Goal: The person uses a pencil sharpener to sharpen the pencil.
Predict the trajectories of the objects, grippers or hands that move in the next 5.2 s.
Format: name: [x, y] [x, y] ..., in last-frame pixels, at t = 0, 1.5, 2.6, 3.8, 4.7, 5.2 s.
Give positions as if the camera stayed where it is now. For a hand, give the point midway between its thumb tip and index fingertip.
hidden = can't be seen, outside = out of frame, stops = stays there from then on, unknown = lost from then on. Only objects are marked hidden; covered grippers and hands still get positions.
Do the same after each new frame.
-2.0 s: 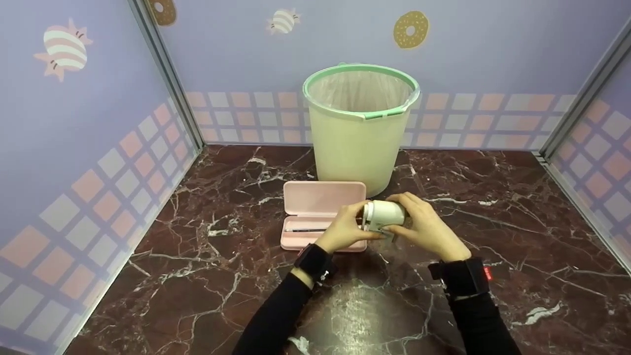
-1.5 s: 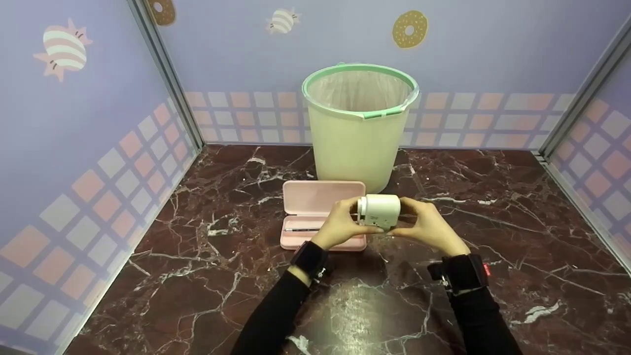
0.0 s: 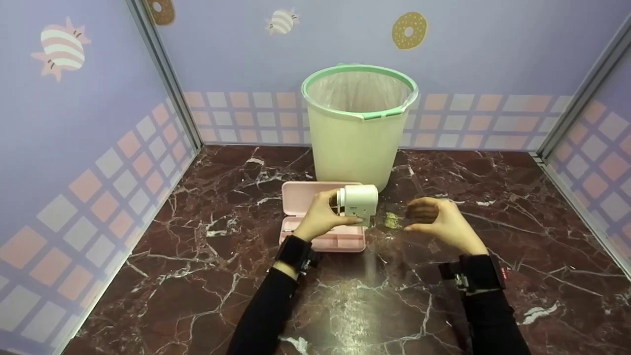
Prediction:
clear plastic shavings drawer: [398, 216] [404, 106] [390, 93] [402, 80] [402, 104] [399, 158]
right hand: [402, 215] [410, 103] [382, 92] [393, 79] [408, 106] [405, 158]

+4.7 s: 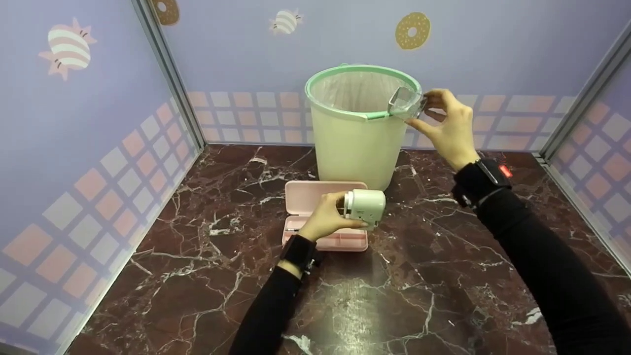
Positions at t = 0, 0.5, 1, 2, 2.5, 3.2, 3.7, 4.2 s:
clear plastic shavings drawer: [406, 104] [402, 157] [397, 200] [389, 213] [387, 212] [386, 213] hidden hidden
right hand: [411, 106] [409, 158] [400, 197] [390, 210] [390, 210] [379, 209] stops

